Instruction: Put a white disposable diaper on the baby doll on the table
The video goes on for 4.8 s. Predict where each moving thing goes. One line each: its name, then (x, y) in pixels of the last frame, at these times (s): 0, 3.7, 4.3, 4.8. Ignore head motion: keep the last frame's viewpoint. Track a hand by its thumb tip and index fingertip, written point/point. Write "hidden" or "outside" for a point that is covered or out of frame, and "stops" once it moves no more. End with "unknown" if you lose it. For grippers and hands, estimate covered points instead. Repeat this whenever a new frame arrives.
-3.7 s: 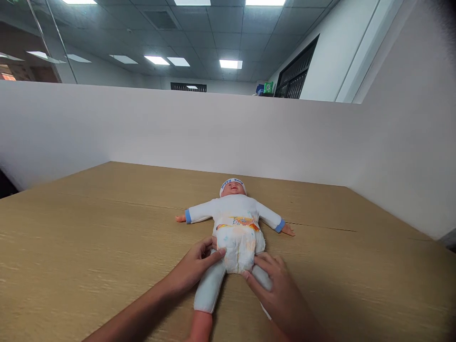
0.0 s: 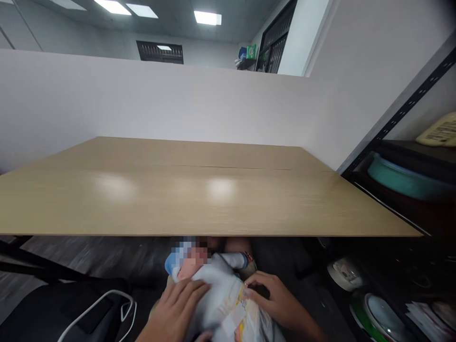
baby doll in white outfit: (214, 296) (203, 286) (199, 285) (198, 280)
white disposable diaper: (246, 318) (233, 245) stops
right hand: (248, 290)/(244, 293) (261, 255)/(256, 242) (217, 269)/(209, 258) (218, 286)/(208, 260)

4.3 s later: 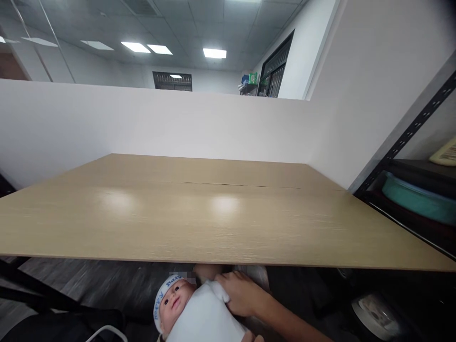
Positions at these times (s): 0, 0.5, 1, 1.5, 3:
baby doll in white outfit: (207, 323) (208, 321) (257, 283) (241, 262) (225, 183)
left hand: (184, 309)/(194, 308) outside (208, 277)/(209, 249) (196, 256)/(198, 242) (199, 180)/(195, 175)
right hand: (227, 303)/(216, 288) (231, 329)/(218, 293) (270, 245)/(263, 236) (273, 247)/(273, 243) (248, 184)/(251, 180)

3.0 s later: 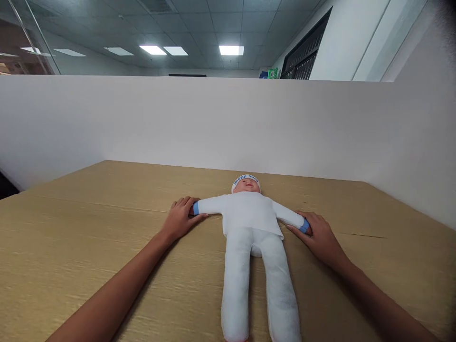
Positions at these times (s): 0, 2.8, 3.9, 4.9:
baby doll in white outfit: (251, 224) (265, 250) (265, 250) (257, 229)

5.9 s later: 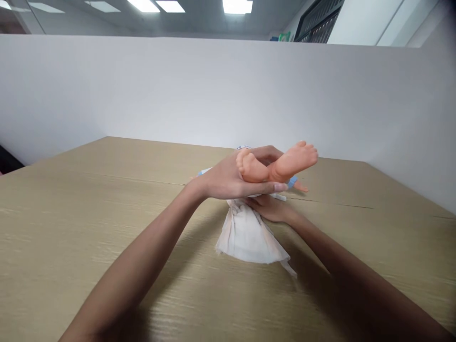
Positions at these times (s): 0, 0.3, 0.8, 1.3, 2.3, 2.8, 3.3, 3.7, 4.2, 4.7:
baby doll in white outfit: (265, 169) (258, 181) (250, 190) (248, 186) (246, 189) stops
white disposable diaper: (248, 233) (250, 236) (250, 236) (250, 236) (249, 226) (248, 189) (246, 207) (246, 209) (246, 214) (247, 218)
left hand: (290, 191)/(294, 174) (296, 224)/(299, 202) (219, 258)/(237, 240) (205, 243)/(237, 242) (233, 233)/(234, 231) (243, 167)/(242, 170) (238, 180)/(237, 191) (230, 173)/(227, 174) (275, 206)/(269, 194) (274, 210)/(269, 187)
right hand: (252, 193)/(244, 193) (272, 215)/(284, 189) (293, 247)/(276, 243) (291, 252)/(273, 243) (275, 238)/(261, 228) (262, 172)/(256, 176) (259, 184)/(251, 189) (278, 195)/(278, 196) (283, 214)/(293, 219) (263, 186)/(269, 197)

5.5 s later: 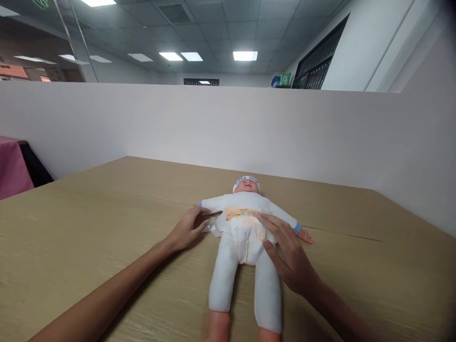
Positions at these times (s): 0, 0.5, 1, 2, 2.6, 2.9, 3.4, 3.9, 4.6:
left hand: (212, 220)/(211, 215) (208, 220)/(196, 227) (239, 208)/(230, 218) (238, 246)/(238, 248) (245, 256)/(233, 257) (243, 256)/(235, 258) (243, 255)/(235, 254) (240, 250)/(224, 233) unknown
right hand: (264, 240)/(256, 218) (227, 217)/(241, 218) (225, 219)/(241, 220) (249, 257)/(250, 257) (253, 265)/(253, 267) (254, 274)/(250, 263) (254, 270)/(252, 265) (260, 257)/(269, 255) (259, 255)/(262, 261)

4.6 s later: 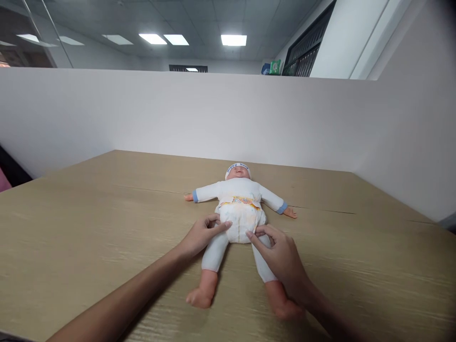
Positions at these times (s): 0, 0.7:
right hand: (249, 232)/(252, 237) (266, 203)/(271, 191)

